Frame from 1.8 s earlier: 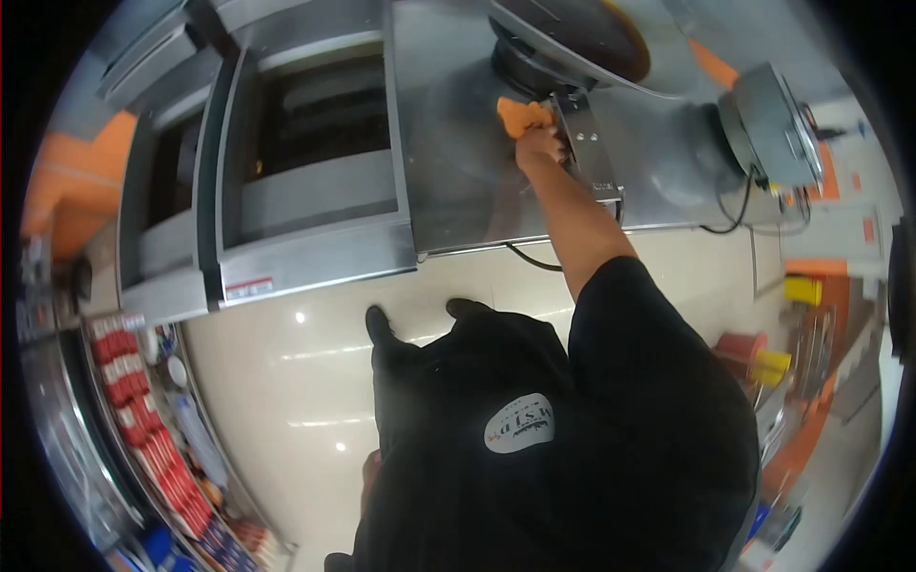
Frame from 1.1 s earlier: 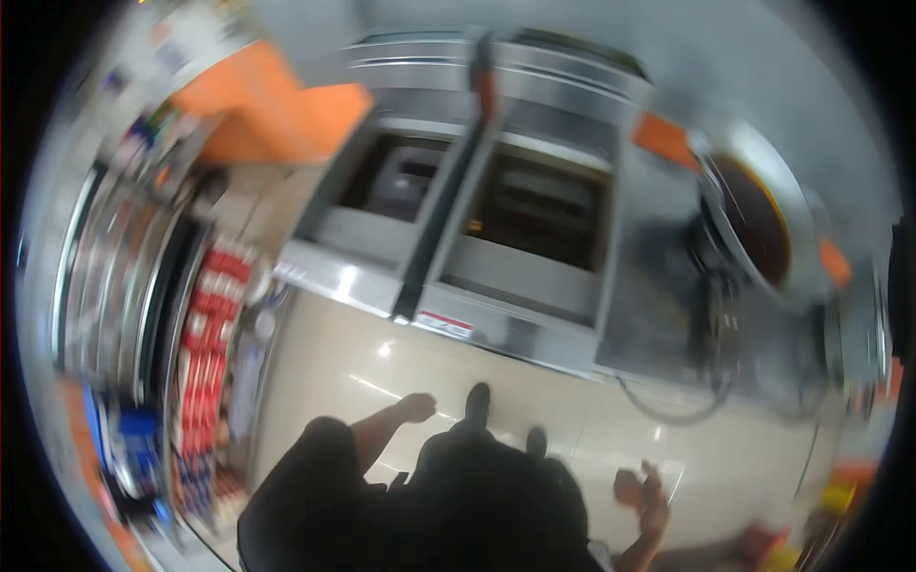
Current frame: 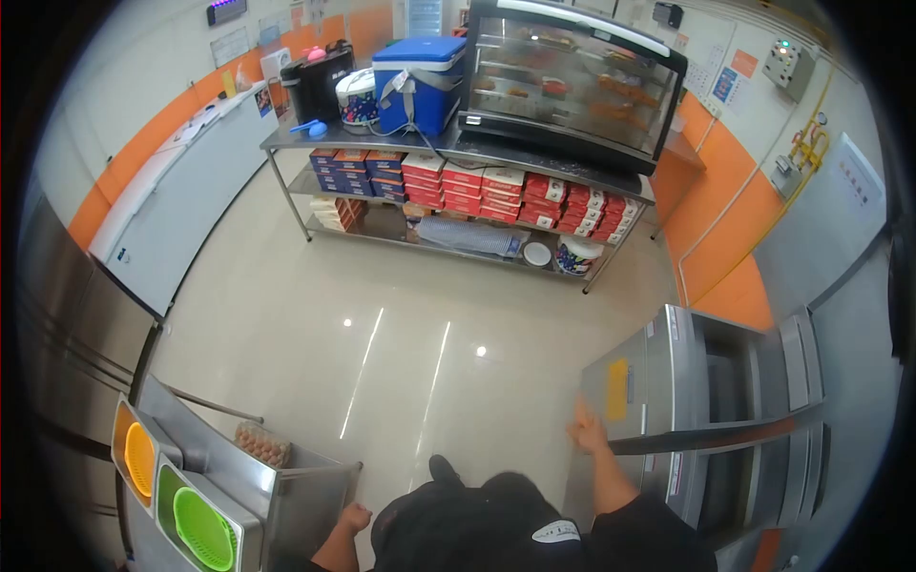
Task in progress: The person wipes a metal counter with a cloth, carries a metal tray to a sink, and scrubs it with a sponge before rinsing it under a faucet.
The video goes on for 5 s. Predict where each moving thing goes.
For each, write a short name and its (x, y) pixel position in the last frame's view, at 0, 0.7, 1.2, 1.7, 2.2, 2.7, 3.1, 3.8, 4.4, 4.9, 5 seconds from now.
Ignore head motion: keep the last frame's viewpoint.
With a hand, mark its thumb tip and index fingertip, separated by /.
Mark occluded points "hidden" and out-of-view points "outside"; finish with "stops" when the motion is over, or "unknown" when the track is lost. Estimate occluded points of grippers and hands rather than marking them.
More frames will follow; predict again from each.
orange cloth: (581, 418) (546, 346) (466, 235) (400, 209) (346, 189) (350, 203) (354, 214) (329, 336) (356, 561) hidden hidden
left hand: (370, 509)/(362, 507) (371, 457)/(368, 460) (352, 393)/(350, 398) (283, 340)/(283, 341) (309, 354)/(309, 360) (285, 327)/(288, 330) (335, 359)/(341, 365) (502, 351)/(503, 353) (521, 500)/(521, 495) outside outside
right hand: (573, 426)/(586, 405) (538, 353)/(546, 352) (466, 250)/(471, 241) (441, 252)/(446, 253) (349, 194)/(350, 192) (390, 206)/(387, 212) (360, 217)/(356, 217) (315, 331)/(322, 338) (346, 568)/outside unknown

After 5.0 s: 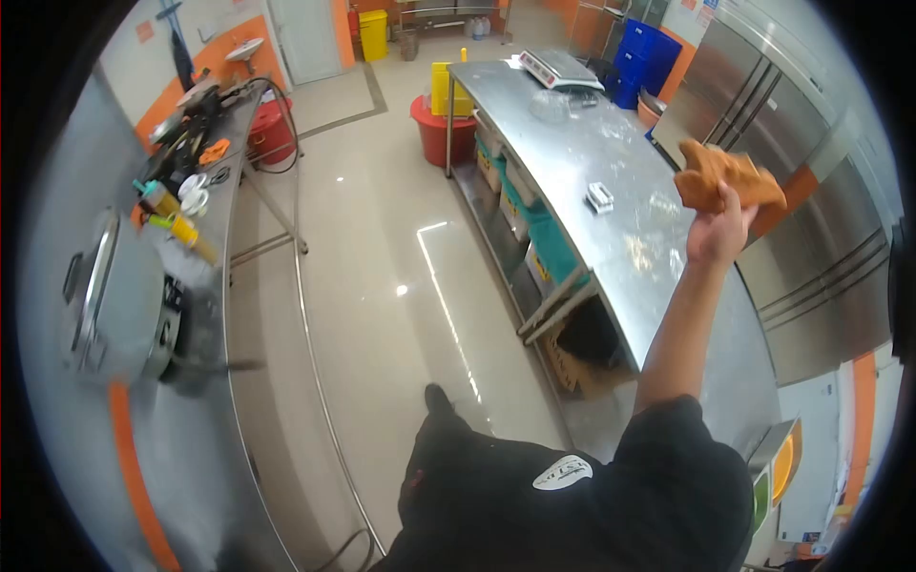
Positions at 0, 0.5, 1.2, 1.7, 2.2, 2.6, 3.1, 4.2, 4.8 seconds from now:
orange cloth: (727, 179) (564, 83) (499, 79) (499, 78) (499, 78) (499, 78) (499, 78) hidden hidden
clean steel tray: hidden (491, 73) (491, 73) (491, 73) (491, 73) (498, 75) (545, 28) (664, 39) hidden
left hand: (415, 537)/(413, 538) (299, 181)/(297, 186) (299, 153)/(298, 159) (358, 44)/(356, 46) (371, 54)/(369, 56) (432, 27)/(430, 29) (475, 32)/(473, 34) (532, 45)/(531, 48) (529, 50)/(529, 52)
right hand: (724, 180)/(745, 170) (549, 78)/(578, 74) (490, 82)/(501, 80) (442, 30)/(444, 28) (456, 64)/(456, 67) (479, 79)/(475, 86) (528, 32)/(530, 33) (677, 35)/(676, 36) (642, 26)/(642, 27)

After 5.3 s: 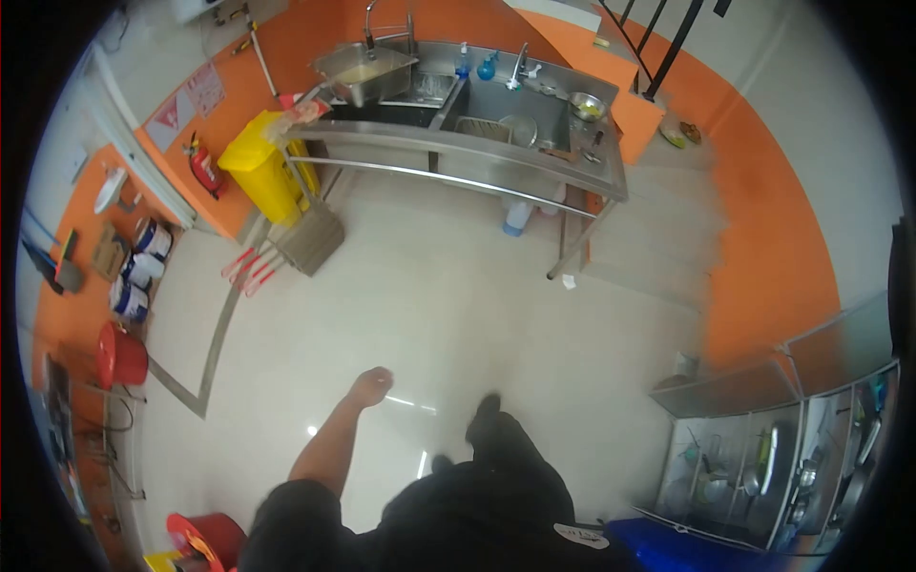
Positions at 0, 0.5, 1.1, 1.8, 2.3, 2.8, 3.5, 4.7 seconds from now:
greasy steel tray: (365, 73) (365, 73) (366, 68) (393, 68) (424, 75) (439, 96) (453, 93) (446, 58)
yellow sponge: (588, 107) (588, 107) (588, 107) (588, 107) (588, 107) (588, 107) (584, 117) (443, 21)
gooseneck faucet with white nozzle: (518, 64) (518, 64) (529, 52) stops
left hand: (388, 378)/(387, 375) (359, 232)/(358, 231) (343, 85)/(339, 87) (388, 80)/(384, 81) (351, 76)/(353, 81) (361, 83)/(361, 85) (386, 77)/(387, 78) (407, 54)/(409, 53)
right hand: (653, 528)/(649, 527) (497, 155)/(499, 153) (525, 76)/(533, 83) (434, 78)/(440, 80) (474, 80)/(475, 78) (545, 95)/(546, 99) (583, 110)/(588, 112) (441, 14)/(441, 21)

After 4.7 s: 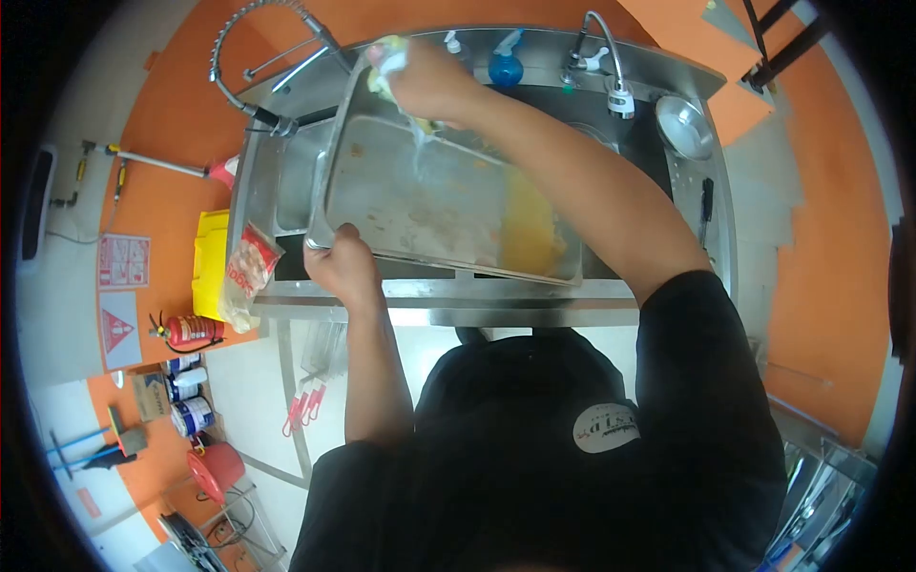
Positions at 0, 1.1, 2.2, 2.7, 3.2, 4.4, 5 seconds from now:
greasy steel tray: (444, 193) (562, 92) (457, 184) (449, 224) (469, 212) (452, 249) (471, 228)
yellow sponge: (388, 69) (440, 154) (704, 124) (674, 133) (591, 79) (678, 127) (678, 127)
left hand: (346, 225)/(349, 217) (500, 94)/(489, 53) (294, 252)/(282, 249) (347, 314)/(346, 313) (358, 290)/(357, 290) (337, 276)/(311, 264) (335, 261)/(328, 250)
right hand: (370, 58)/(380, 67) (442, 179)/(431, 147) (701, 124)/(698, 114) (671, 128)/(668, 119) (575, 48)/(572, 61) (653, 95)/(660, 96) (665, 106)/(665, 91)

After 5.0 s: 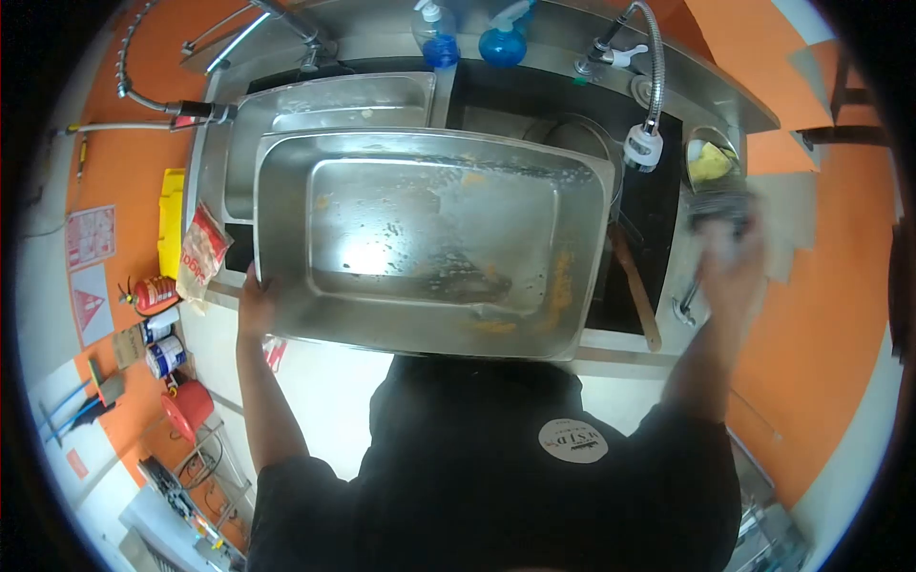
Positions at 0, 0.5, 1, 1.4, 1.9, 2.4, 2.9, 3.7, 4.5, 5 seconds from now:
greasy steel tray: (429, 243) (384, 260) (362, 267) (356, 260) (352, 257) (355, 264) (361, 266) (367, 268) (363, 274) (357, 280)
steel wool scourer: (720, 213) (419, 209) (482, 186) (341, 234) (333, 240) (461, 262) (351, 292) (519, 259) (484, 276) (477, 332)
left hand: (275, 281)/(270, 263) (291, 310)/(297, 294) (294, 317)/(300, 299) (288, 312)/(295, 292) (289, 309)/(293, 282) (290, 309)/(294, 279) (291, 309)/(294, 285) (294, 307)/(299, 289) (294, 309)/(297, 291) (293, 309)/(295, 280)
right hand: (710, 204)/(719, 176) (433, 195)/(446, 182) (457, 182)/(462, 177) (359, 229)/(355, 218) (342, 244)/(342, 237) (471, 270)/(468, 256) (366, 292)/(360, 285) (521, 264)/(520, 247) (486, 280)/(494, 272) (453, 330)/(462, 325)

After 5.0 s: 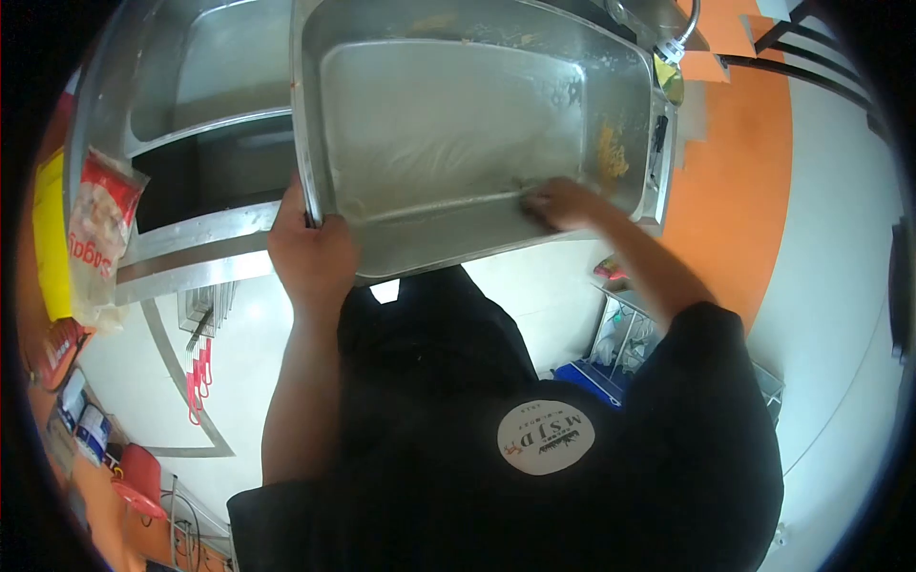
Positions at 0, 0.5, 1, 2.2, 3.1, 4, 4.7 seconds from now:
greasy steel tray: (465, 132) (487, 135) (446, 110) (721, 120) (733, 159) (647, 161) (784, 158)
steel wool scourer: (532, 203) (514, 204) (475, 189) (402, 131) (387, 106) (415, 110) (669, 179)
left hand: (324, 212)/(323, 163) (327, 219)/(317, 171) (315, 319)/(247, 252) unknown
right hand: (508, 206)/(504, 203) (520, 203)/(516, 194) (482, 189)/(471, 177) (417, 121)/(408, 116) (391, 117)/(386, 106) (408, 141)/(395, 131) (680, 213)/(660, 143)

